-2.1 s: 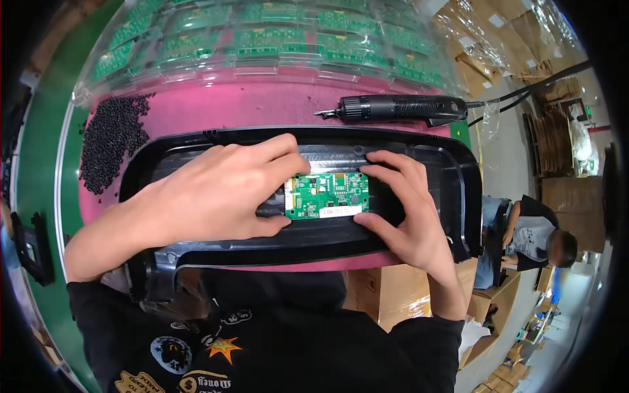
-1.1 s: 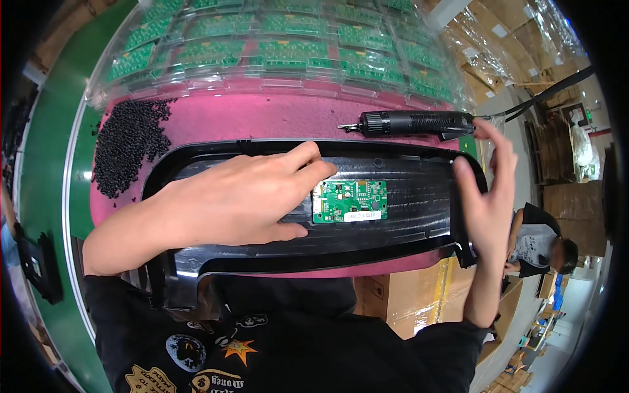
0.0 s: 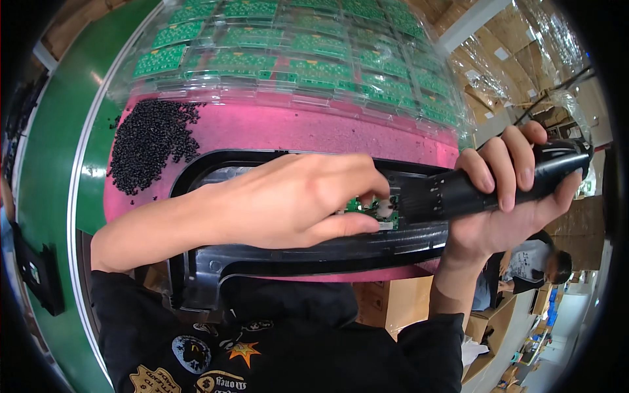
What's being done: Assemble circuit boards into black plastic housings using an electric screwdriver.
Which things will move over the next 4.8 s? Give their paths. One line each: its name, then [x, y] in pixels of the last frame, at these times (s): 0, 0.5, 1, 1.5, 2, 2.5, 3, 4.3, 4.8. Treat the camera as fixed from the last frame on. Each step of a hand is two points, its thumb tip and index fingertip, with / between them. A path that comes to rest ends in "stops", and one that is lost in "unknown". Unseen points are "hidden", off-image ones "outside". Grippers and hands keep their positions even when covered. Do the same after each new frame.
black electric screwdriver: [491, 184] [498, 226] [492, 244] [488, 238] [501, 199] [492, 188] [483, 201] [452, 191] [449, 184]
left hand: [367, 225]/[367, 199] [365, 212]/[369, 206] [360, 215]/[360, 202] [351, 226]/[361, 206] [340, 220]/[341, 210] [328, 230]/[330, 219] [322, 226]/[323, 217] [353, 156]/[347, 148] [335, 184]/[338, 172]
right hand: [576, 179]/[542, 126] [591, 252]/[569, 191] [573, 298]/[567, 237] [557, 313]/[554, 235] [543, 201]/[503, 168] [525, 186]/[484, 161] [552, 208]/[510, 174] [532, 207]/[456, 149] [526, 187]/[449, 141]

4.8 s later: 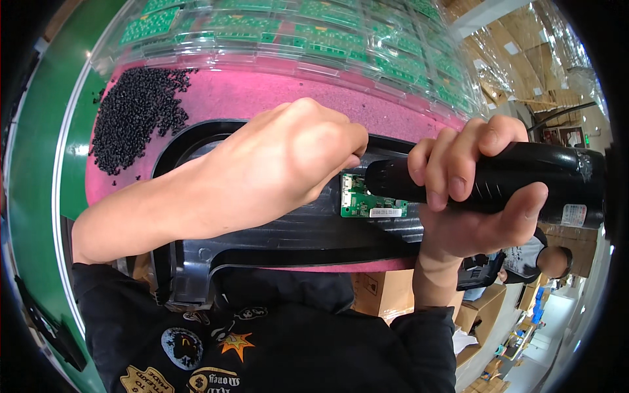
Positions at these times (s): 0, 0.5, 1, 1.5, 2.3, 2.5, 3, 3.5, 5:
black electric screwdriver: [484, 179] [482, 182] [485, 202] [496, 248] [475, 250] [482, 267] [500, 266] [516, 234] [479, 143]
black plastic housing: [319, 200] [319, 200] [319, 200] [319, 200] [319, 200] [319, 200] [319, 200] [319, 200] [333, 195]
left hand: [343, 164]/[347, 150] [352, 167]/[341, 153] [347, 166]/[344, 152] [354, 193]/[363, 180] [357, 171]/[380, 152] [346, 186]/[366, 170] [360, 207]/[395, 182] [312, 218]/[348, 195] [225, 139]/[226, 114]
right hand: [562, 196]/[485, 130] [553, 191]/[474, 133] [550, 219]/[490, 151] [575, 301]/[556, 227] [484, 319]/[451, 212] [531, 318]/[500, 238] [559, 343]/[563, 279] [560, 263]/[534, 208] [531, 180]/[521, 156]

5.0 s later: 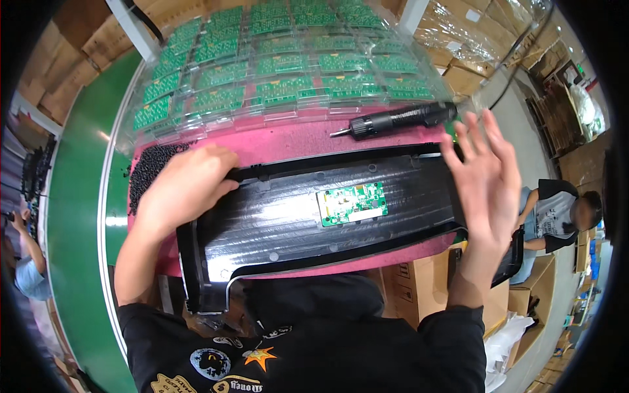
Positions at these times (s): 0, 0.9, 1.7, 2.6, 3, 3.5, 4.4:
black plastic housing: [322, 211] [71, 219] [59, 236] stops
green circuit board: [352, 203] [51, 222] [37, 242] stops
black plastic housing: [506, 260] [487, 264] [475, 151] [309, 215] [309, 211] [322, 209] [322, 209]
green circuit board: hidden hidden [218, 50] [218, 50] [230, 49] [245, 79] [356, 186]
left hand: [229, 185]/[225, 168] [73, 277]/[70, 270] [125, 163]/[131, 145] [260, 175]/[253, 165] [256, 174]/[249, 165] [263, 168]/[240, 106] [329, 198]/[348, 163]
right hand: [494, 132]/[482, 116] [476, 247]/[477, 253] [511, 240]/[514, 235] [227, 58]/[213, 30] [230, 56]/[215, 34] [216, 81]/[209, 55] [386, 213]/[398, 159]

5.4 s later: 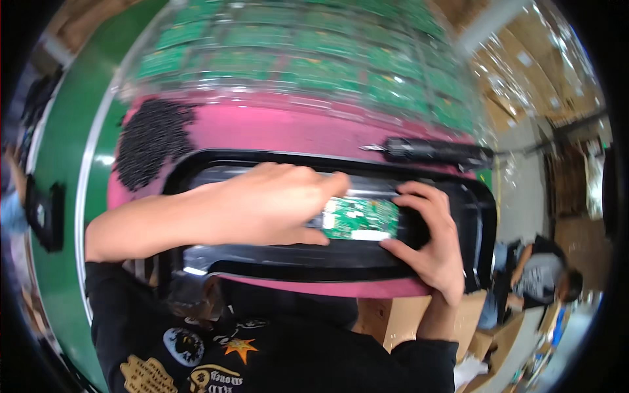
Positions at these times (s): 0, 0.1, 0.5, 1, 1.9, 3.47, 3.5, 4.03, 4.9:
black electric screwdriver: [434, 152] [434, 152] [434, 152] [436, 151] [537, 176] [507, 259] [508, 256] [500, 223] [483, 203]
left hand: [314, 237]/[333, 193] [323, 239]/[339, 194] [198, 138]/[209, 106] [185, 143]/[187, 133] [333, 152]/[348, 133] [347, 201]/[345, 188] [346, 206]/[342, 191] [335, 226]/[341, 209] [309, 210]/[330, 207]
right hand: [391, 241]/[402, 202] [397, 246]/[409, 201] [489, 189]/[504, 164] [465, 162]/[478, 142] unknown

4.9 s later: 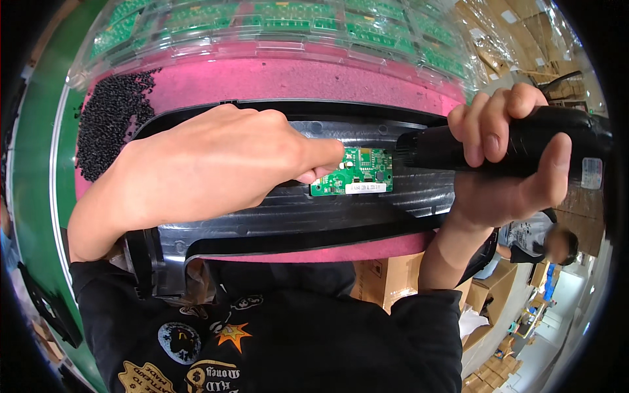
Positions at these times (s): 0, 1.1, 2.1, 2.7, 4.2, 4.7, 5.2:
black electric screwdriver: [501, 145] [501, 175] [464, 95] [498, 163] [472, 203] [500, 203] [501, 227]
left hand: [287, 168]/[310, 161] [332, 132]/[345, 115] [327, 99]/[311, 88] [320, 146]/[315, 122] [335, 131]/[326, 111] [338, 158]/[344, 146] [338, 172]/[344, 154]

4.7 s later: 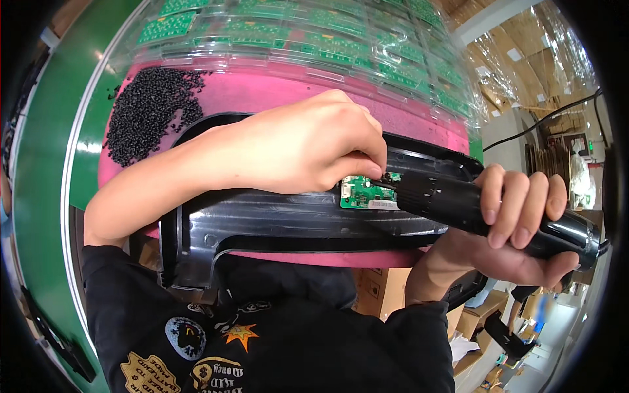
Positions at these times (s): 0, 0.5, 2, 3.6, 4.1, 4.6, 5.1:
black electric screwdriver: [491, 213] [493, 231] [500, 203] [441, 133] stops
black plastic housing: [322, 193] [322, 193] [322, 193] hidden [30, 158] [28, 148] [28, 148]
green circuit board: [372, 192] [372, 192] [372, 192] hidden [18, 159] [21, 157] [24, 154]
black plastic housing: hidden hidden hidden [451, 282] [466, 270] [507, 260] [373, 217]
green circuit board: [166, 28] [166, 28] [166, 28] [166, 28] [166, 28] [166, 28] [184, 24]
left hand: [368, 174]/[372, 165] [368, 185]/[374, 171] [346, 176]/[350, 164] [42, 142]/[40, 116] [19, 199]/[20, 182] [45, 103]/[34, 95] [176, 28]/outside
right hand: [571, 272]/[556, 209] [562, 297]/[555, 230] [555, 220]/[512, 169] [443, 266]/[448, 280] [442, 269]/[445, 273] [489, 271]/[493, 275] [457, 269]/[458, 266]

